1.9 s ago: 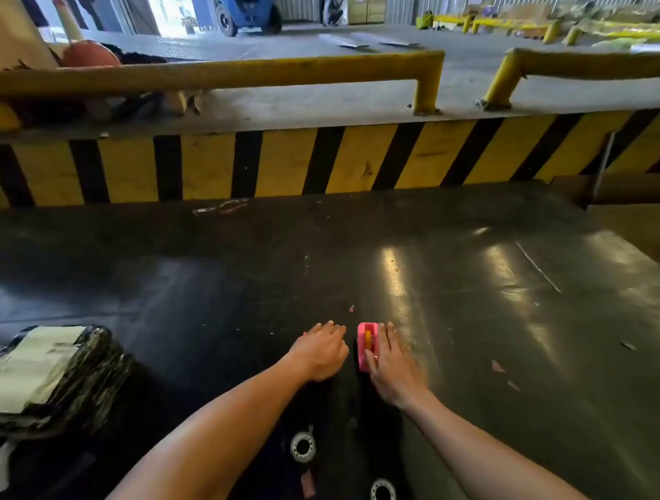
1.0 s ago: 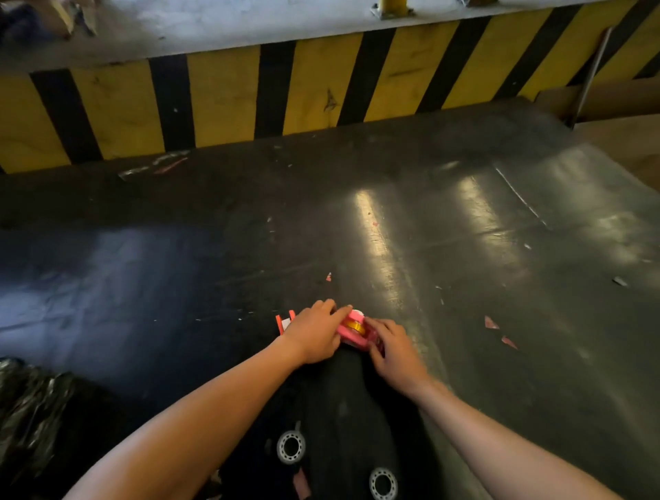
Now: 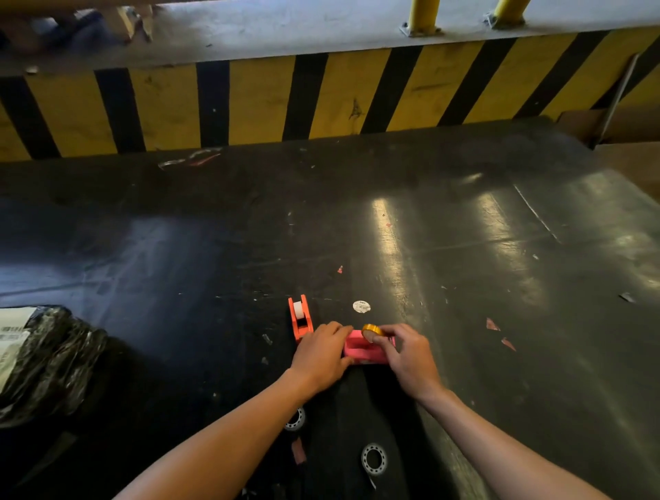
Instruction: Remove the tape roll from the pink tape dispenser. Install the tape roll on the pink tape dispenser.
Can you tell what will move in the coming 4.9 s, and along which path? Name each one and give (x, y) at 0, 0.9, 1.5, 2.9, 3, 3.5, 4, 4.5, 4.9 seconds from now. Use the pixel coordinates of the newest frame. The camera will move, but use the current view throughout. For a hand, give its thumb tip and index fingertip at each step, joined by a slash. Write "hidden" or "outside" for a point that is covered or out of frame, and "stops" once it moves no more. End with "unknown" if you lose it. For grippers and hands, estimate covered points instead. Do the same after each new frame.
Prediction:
yellow tape roll: (372, 331) (368, 389) (376, 403) stops
clear tape roll: (373, 459) (373, 459) (372, 462) (337, 389) (337, 390) (342, 391) (366, 346) (361, 344) (359, 346)
small clear plastic spool: hidden (315, 377) (308, 380) (335, 390) (334, 392) (340, 390) hidden hidden hidden
left hand: (358, 354)/(353, 319) (318, 386)/(314, 369) (309, 388)/(306, 369) (332, 395)/(325, 367) (334, 397)/(329, 374) (340, 397)/(336, 382) (352, 362)/(345, 326) (356, 354)/(355, 326) (356, 355)/(357, 329)
right hand: (371, 336)/(373, 334) (370, 402)/(375, 396) (353, 442)/(363, 414) (345, 381)/(330, 384) (344, 380)/(330, 382) (341, 390)/(337, 378) (367, 347)/(365, 335) (367, 344)/(371, 343) (368, 348)/(366, 345)

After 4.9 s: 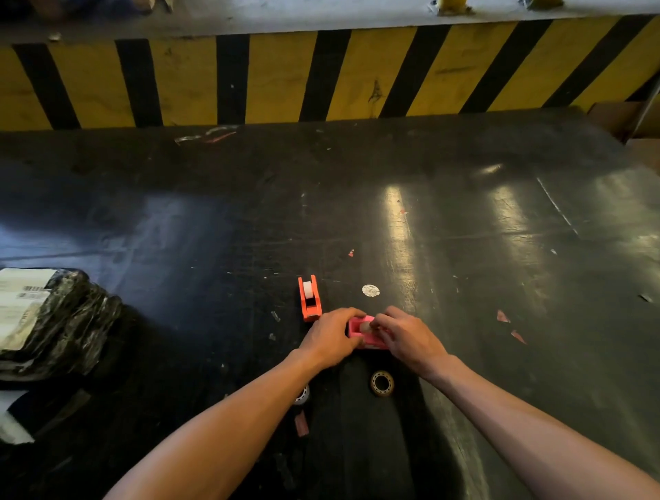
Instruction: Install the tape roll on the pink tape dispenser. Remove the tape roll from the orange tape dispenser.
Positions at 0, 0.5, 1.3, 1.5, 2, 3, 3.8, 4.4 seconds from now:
pink tape dispenser: (368, 332) (374, 334) (378, 334) (377, 334) (377, 333) (384, 295) (384, 304) (384, 304)
orange tape dispenser: (309, 298) (309, 298) (309, 298) (309, 298) (309, 298) (309, 298) (314, 320) (314, 339)
orange dispenser side cover: (302, 298) (302, 298) (302, 298) (302, 298) (302, 298) (302, 298) (306, 319) (304, 339)
clear tape roll: (367, 328) (366, 326) (373, 327) (373, 327) (373, 328) (386, 294) stops
white tape roll: (308, 290) (308, 290) (308, 290) (308, 290) (308, 290) (308, 290) (312, 310) (312, 326)
left hand: (364, 336)/(365, 311) (369, 326)/(373, 319) (371, 332)/(371, 319) (368, 331)/(368, 318) (370, 333)/(368, 317) (332, 361)/(333, 335) (311, 319)/(306, 315) (309, 339)/(305, 331)
right hand: (376, 331)/(375, 327) (374, 330)/(372, 327) (414, 331)/(409, 325) (407, 335)/(403, 329) (402, 333)/(397, 332) (364, 311)/(400, 297) (319, 314)/(320, 316) (316, 338)/(315, 317)

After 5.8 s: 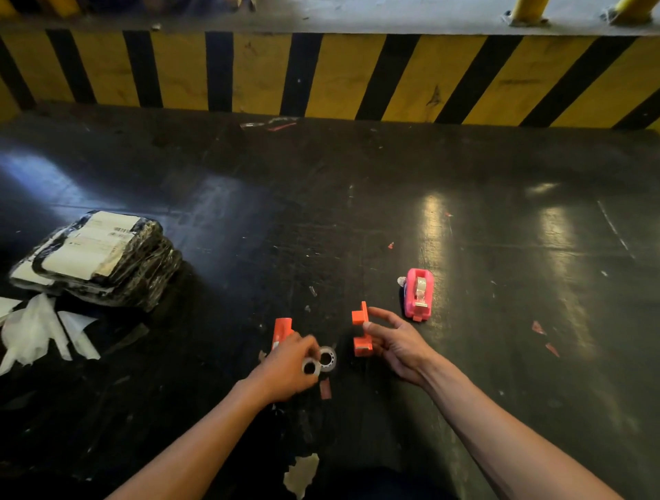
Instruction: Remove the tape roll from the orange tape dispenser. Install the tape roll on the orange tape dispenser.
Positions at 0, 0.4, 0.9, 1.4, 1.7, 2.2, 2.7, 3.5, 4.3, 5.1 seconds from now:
orange dispenser side cover: (282, 332) (282, 332) (282, 332) (282, 332) (282, 332) (282, 332) (301, 329) (332, 323) (343, 322) (346, 335)
whitish tape roll: (327, 359) (325, 358) (334, 350) (338, 328) (344, 315) (352, 310) (362, 319) (355, 317) (362, 315) (357, 324)
white tape roll: (310, 367) (305, 378) (299, 390) stops
left hand: (319, 374)/(320, 356) (328, 360)/(325, 338) (332, 344)/(336, 335) (333, 322)/(337, 315) (338, 317)/(335, 306) (356, 319)/(349, 303) (327, 314)/(333, 300) (335, 316)/(335, 298) (349, 315)/(346, 295) (349, 327)/(344, 310)

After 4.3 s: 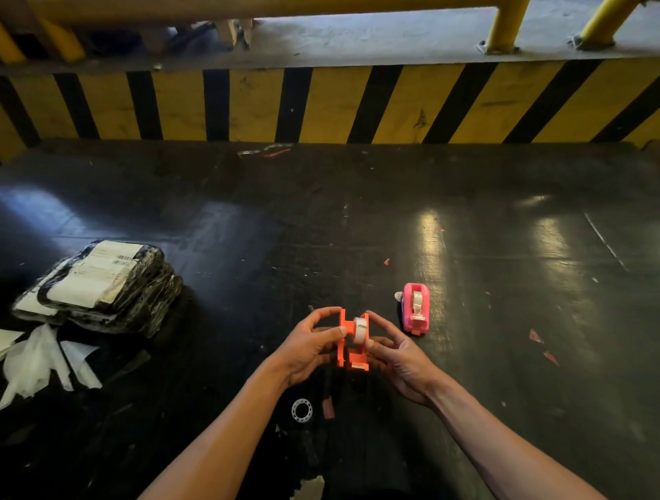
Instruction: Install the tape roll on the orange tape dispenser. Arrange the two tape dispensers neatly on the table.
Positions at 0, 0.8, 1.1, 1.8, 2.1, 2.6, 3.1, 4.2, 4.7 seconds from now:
orange tape dispenser: (355, 342) (356, 352) (356, 353) (351, 345) (351, 354) (347, 350) (348, 351) (350, 351) (372, 308)
orange dispenser side cover: (341, 338) (345, 350) (345, 351) (340, 349) (342, 359) (346, 355) (347, 356) (346, 357) (365, 309)
whitish tape roll: (360, 331) (356, 340) (355, 340) (346, 335) (345, 348) (346, 344) (347, 345) (344, 348) (359, 325)
left hand: (347, 331)/(343, 312) (348, 343)/(343, 326) (348, 344)/(343, 329) (346, 348)/(330, 328) (340, 369)/(342, 335) (345, 357)/(340, 335) (343, 358)/(338, 336) (309, 361)/(317, 327) (294, 363)/(279, 333)
right hand: (364, 345)/(362, 315) (363, 349)/(356, 323) (363, 350)/(356, 325) (354, 364)/(350, 331) (360, 372)/(352, 344) (357, 334)/(360, 329) (362, 335)/(365, 341) (364, 355)/(358, 320) (361, 326)/(363, 289)

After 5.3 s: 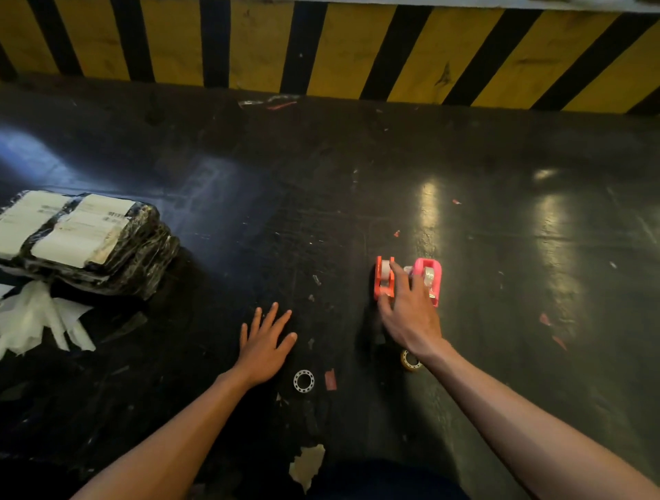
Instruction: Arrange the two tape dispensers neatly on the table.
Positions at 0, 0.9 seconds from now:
yellow tape roll: (410, 360) (332, 287)
white tape roll: (303, 381) (301, 288)
left hand: (295, 332)/(290, 308) (306, 293)/(304, 274)
right hand: (381, 290)/(393, 261) (332, 297)/(326, 278)

